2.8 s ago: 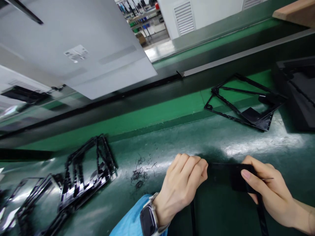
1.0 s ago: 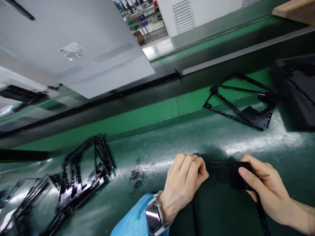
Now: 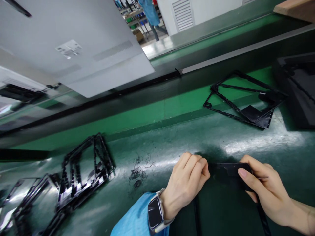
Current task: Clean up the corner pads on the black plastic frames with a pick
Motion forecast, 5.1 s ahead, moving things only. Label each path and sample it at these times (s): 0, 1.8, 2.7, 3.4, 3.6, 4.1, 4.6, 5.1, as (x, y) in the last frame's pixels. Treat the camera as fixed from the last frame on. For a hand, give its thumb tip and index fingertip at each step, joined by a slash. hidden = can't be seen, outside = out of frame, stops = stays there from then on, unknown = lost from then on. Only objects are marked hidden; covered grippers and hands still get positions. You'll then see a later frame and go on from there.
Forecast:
black rectangular plastic frame: (228, 196) (227, 161) (222, 156) stops
metal pick with pink handle: (261, 178) (221, 166) (201, 177) stops
left hand: (201, 162)/(208, 166) (206, 181)/(196, 152) (197, 158)/(195, 141) stops
right hand: (239, 168)/(245, 187) (221, 168)/(213, 168) (209, 174)/(201, 179) (212, 171)/(200, 179) (212, 171)/(201, 180) (212, 171)/(201, 180) (211, 170)/(201, 181) (208, 172)/(203, 181)

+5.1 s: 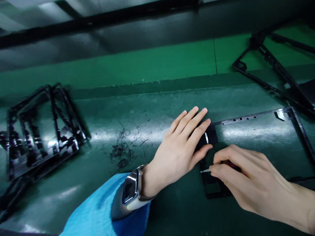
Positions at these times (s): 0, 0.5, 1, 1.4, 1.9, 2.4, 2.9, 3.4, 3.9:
right hand: (226, 166)/(216, 176) (221, 165)/(212, 171) (222, 163)/(213, 172) (225, 165)/(214, 175) (225, 165)/(215, 177) (224, 163)/(215, 175) (223, 163)/(215, 175) stops

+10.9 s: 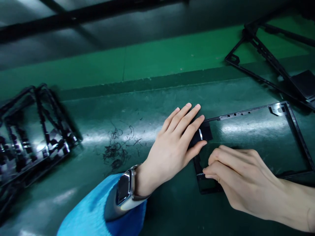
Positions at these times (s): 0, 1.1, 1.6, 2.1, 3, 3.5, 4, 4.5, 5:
metal pick with pink handle: (208, 173) (211, 172) (204, 173) (208, 174) (206, 176) (209, 170) (209, 168) (209, 195) (209, 198)
right hand: (219, 164)/(212, 179) (209, 172)/(205, 175) (206, 168)/(204, 173) (210, 168)/(207, 176) (209, 169)/(209, 178) (213, 169)/(211, 180) (213, 167)/(204, 173) (208, 181)/(206, 180) (211, 187)/(205, 181)

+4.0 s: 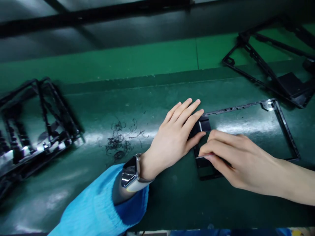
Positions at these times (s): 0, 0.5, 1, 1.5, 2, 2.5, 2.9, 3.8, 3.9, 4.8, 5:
metal pick with pink handle: (208, 155) (207, 180) (208, 181) (207, 185) (208, 183) (207, 159) stops
right hand: (211, 154)/(203, 160) (207, 167)/(204, 169) (210, 169)/(204, 170) (209, 175)/(210, 177) (210, 173)/(207, 174) (212, 161)/(207, 162) (217, 154)/(209, 163) (215, 156)/(210, 164) (215, 155)/(209, 162) stops

